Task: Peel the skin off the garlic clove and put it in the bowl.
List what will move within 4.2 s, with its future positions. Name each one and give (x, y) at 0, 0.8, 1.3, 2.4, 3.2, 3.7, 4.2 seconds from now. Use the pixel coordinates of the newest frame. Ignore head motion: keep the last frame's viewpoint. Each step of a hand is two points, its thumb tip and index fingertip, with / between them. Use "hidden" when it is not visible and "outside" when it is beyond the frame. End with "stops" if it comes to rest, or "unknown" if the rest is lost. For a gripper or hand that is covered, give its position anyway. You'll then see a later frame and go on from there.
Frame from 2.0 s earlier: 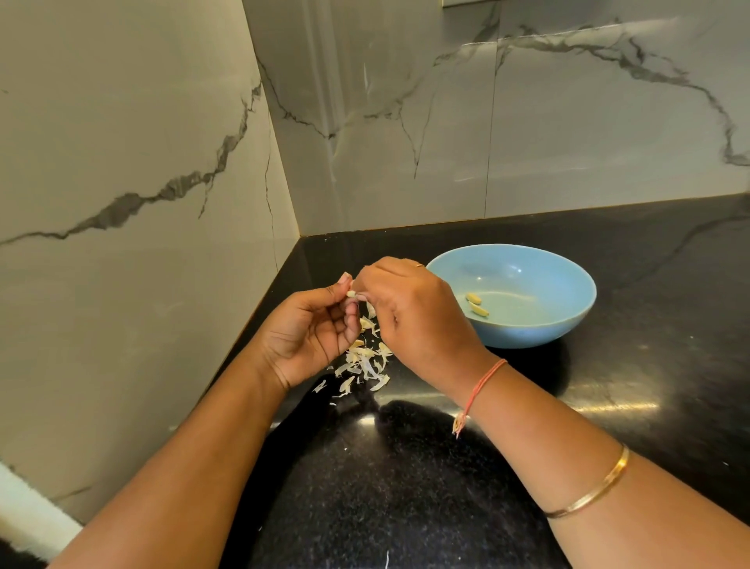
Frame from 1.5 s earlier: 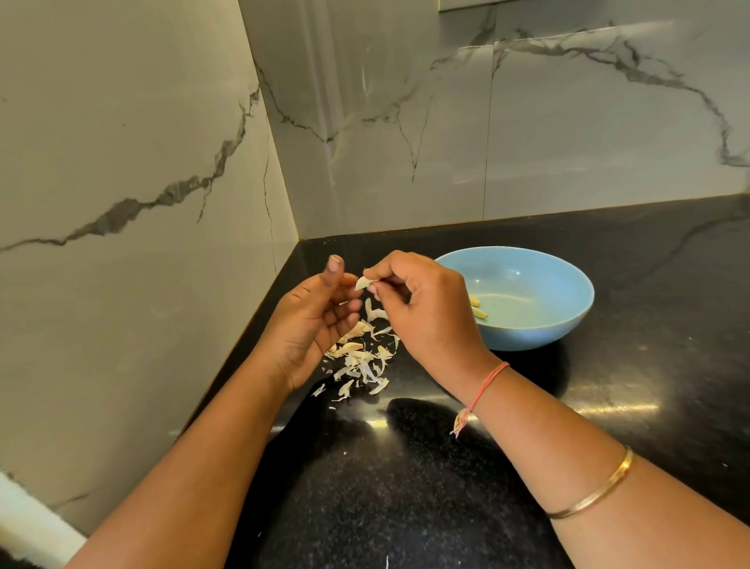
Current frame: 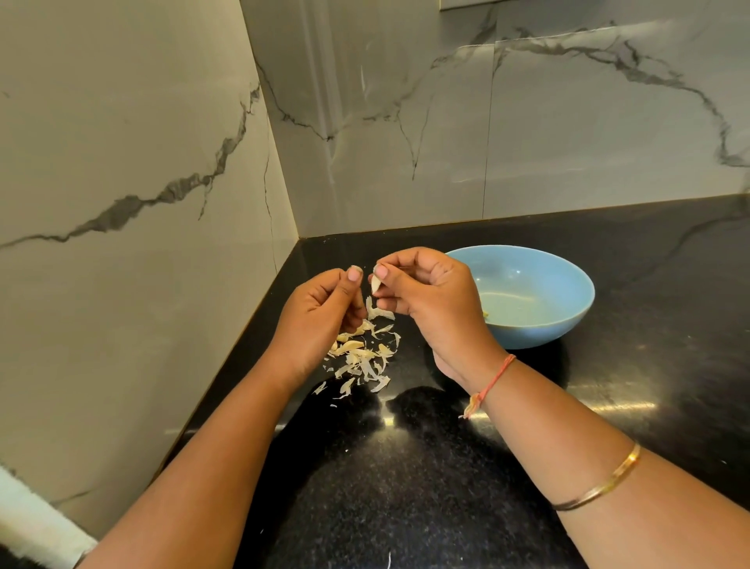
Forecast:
slender garlic clove: (375, 283) (367, 293) (371, 273) (376, 282) (355, 266) (361, 278) (362, 278)
left hand: (356, 270)/(366, 306) (364, 287)/(371, 291) (373, 289)/(367, 273) (374, 295)/(371, 278) (347, 274)/(360, 269) (356, 280)/(370, 260) (357, 281)/(370, 267)
right hand: (379, 267)/(376, 264) (367, 278)/(364, 273) (383, 272)/(372, 258) (378, 264)/(372, 266) (357, 284)/(362, 277) (367, 283)/(368, 281) (369, 280)/(373, 287)

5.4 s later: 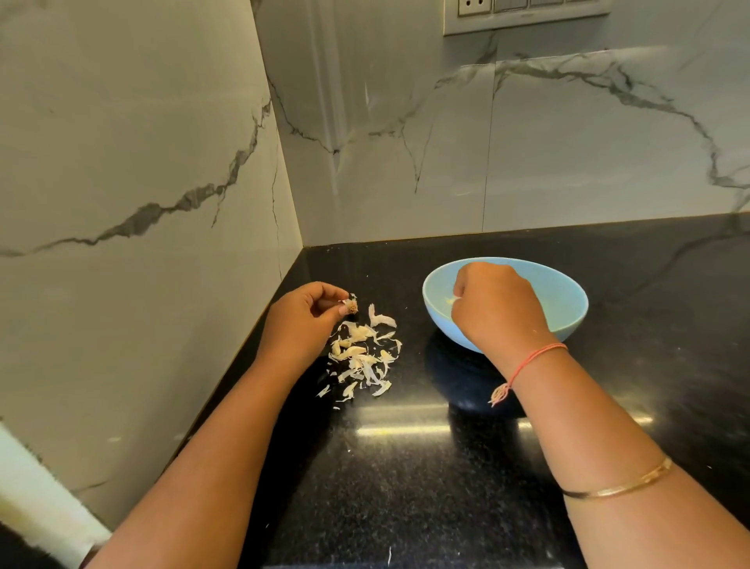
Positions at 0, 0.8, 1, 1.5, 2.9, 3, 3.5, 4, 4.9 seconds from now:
slender garlic clove: (452, 300) (469, 315) stops
plump garlic clove: (355, 351) (365, 331) (367, 326) (373, 314) (368, 303) (369, 300) (357, 281) (350, 283) (370, 299)
left hand: (346, 302)/(352, 296) (334, 299)/(346, 295) (343, 301)/(355, 296) (368, 319)/(383, 303) (369, 309)/(373, 295) (371, 308)/(374, 294) (354, 287)/(362, 275) (351, 293)/(353, 278) (372, 308)/(372, 294)
right hand: (462, 291)/(460, 276) (353, 343)/(350, 342) (355, 345)/(350, 338) (375, 308)/(374, 306) (376, 302)/(368, 307) (375, 298)/(368, 303) (375, 299)/(368, 306) (375, 304)/(377, 319) (380, 283)/(371, 289)

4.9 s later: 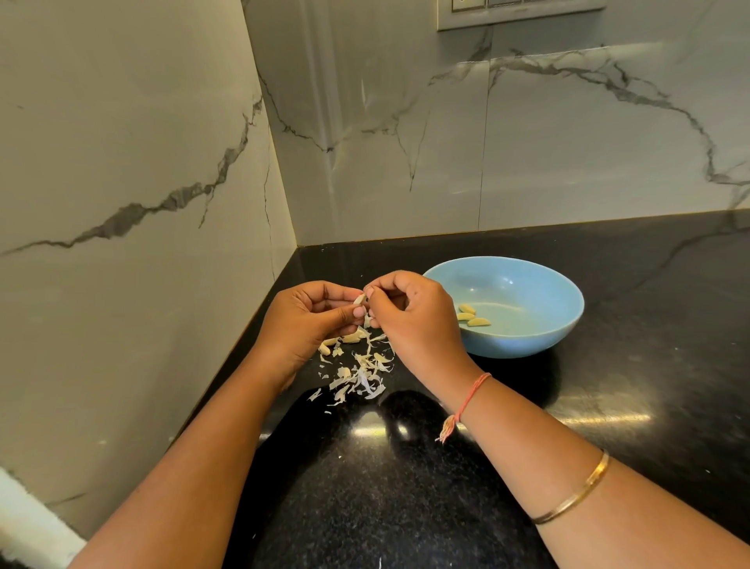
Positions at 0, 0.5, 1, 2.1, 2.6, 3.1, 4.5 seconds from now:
plump garlic clove: (361, 300) (363, 298) (347, 278) (359, 293) (352, 302) (362, 310) (357, 301)
left hand: (363, 310)/(364, 295) (364, 306)/(369, 293) (347, 287)/(355, 277) (354, 296)/(362, 289) (347, 293)/(357, 287) (360, 303)/(369, 304) (349, 294)/(355, 286)
right hand: (371, 284)/(363, 290) (376, 281)/(368, 290) (370, 289)/(366, 297) (368, 286)/(363, 290) (360, 299)/(353, 307) (377, 283)/(372, 290) (368, 303)/(359, 312)

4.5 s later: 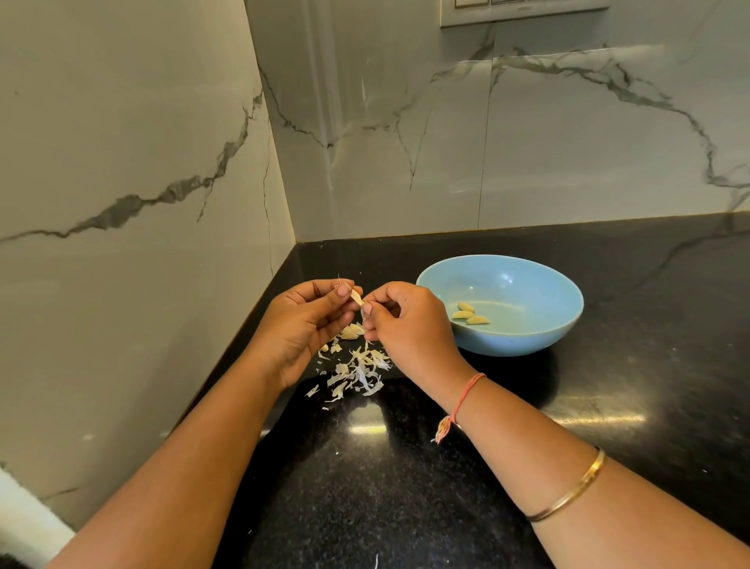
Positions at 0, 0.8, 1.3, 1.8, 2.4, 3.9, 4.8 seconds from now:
left hand: (348, 290)/(354, 282) (349, 300)/(362, 293) (342, 292)/(350, 280) (346, 298)/(358, 291) (353, 293)/(358, 294) (335, 294)/(332, 281) (356, 293)/(362, 287)
right hand: (367, 299)/(359, 308) (375, 286)/(366, 298) (373, 287)/(366, 288) (363, 300)/(359, 303) (357, 298)/(355, 302) (366, 286)/(361, 286) (372, 282)/(363, 284)

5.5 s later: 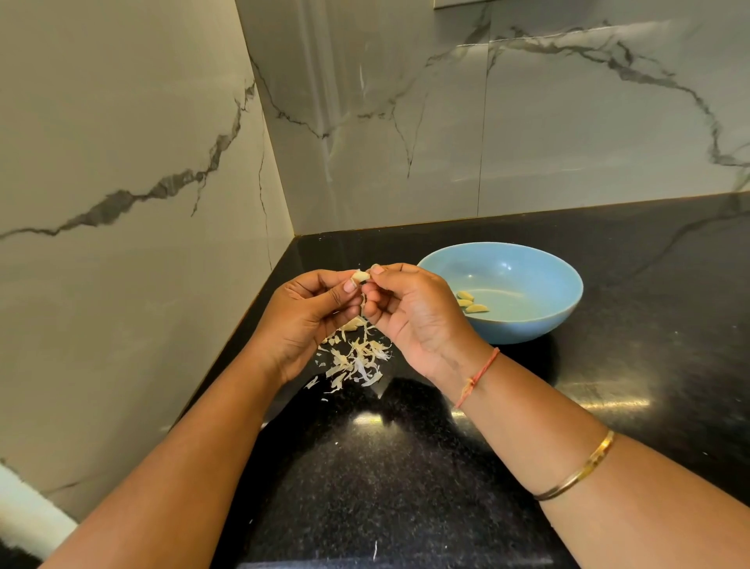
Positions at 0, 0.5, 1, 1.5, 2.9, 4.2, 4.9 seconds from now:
plump garlic clove: (361, 276) (358, 274) (361, 277) (358, 272) (359, 280) (356, 273) (350, 286)
left hand: (354, 288)/(366, 278) (350, 285)/(360, 274) (356, 285)/(363, 275) (349, 276)/(364, 277) (347, 273)/(359, 286) (335, 266)/(348, 280) (342, 266)/(353, 300)
right hand: (368, 269)/(364, 270) (378, 252)/(356, 282) (368, 261)/(358, 283) (371, 272)/(363, 294) (369, 273)/(353, 270) (365, 270)/(357, 270) (354, 280)/(350, 285)

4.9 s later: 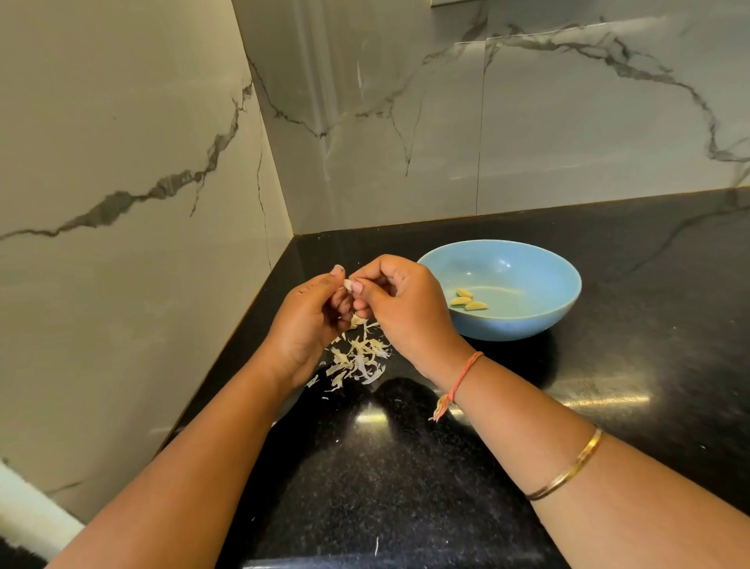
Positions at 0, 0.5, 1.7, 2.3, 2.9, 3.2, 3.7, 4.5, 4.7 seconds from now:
plump garlic clove: (349, 285) (352, 273) (356, 271) (354, 278) (348, 283) (352, 274) stops
left hand: (341, 265)/(353, 299) (337, 262)/(353, 267) (346, 277)/(351, 259) (346, 276)/(350, 258) (341, 279)/(337, 266) (342, 280)/(355, 261) (336, 262)/(350, 267) (346, 273)/(352, 272) (339, 270)/(337, 265)
right hand: (354, 278)/(349, 284) (357, 273)/(358, 265) (359, 276)/(361, 261) (361, 279)/(358, 277) (352, 286)/(350, 279) (358, 273)/(354, 272) (360, 274)/(356, 270) (356, 278)/(353, 268) (359, 278)/(355, 264)

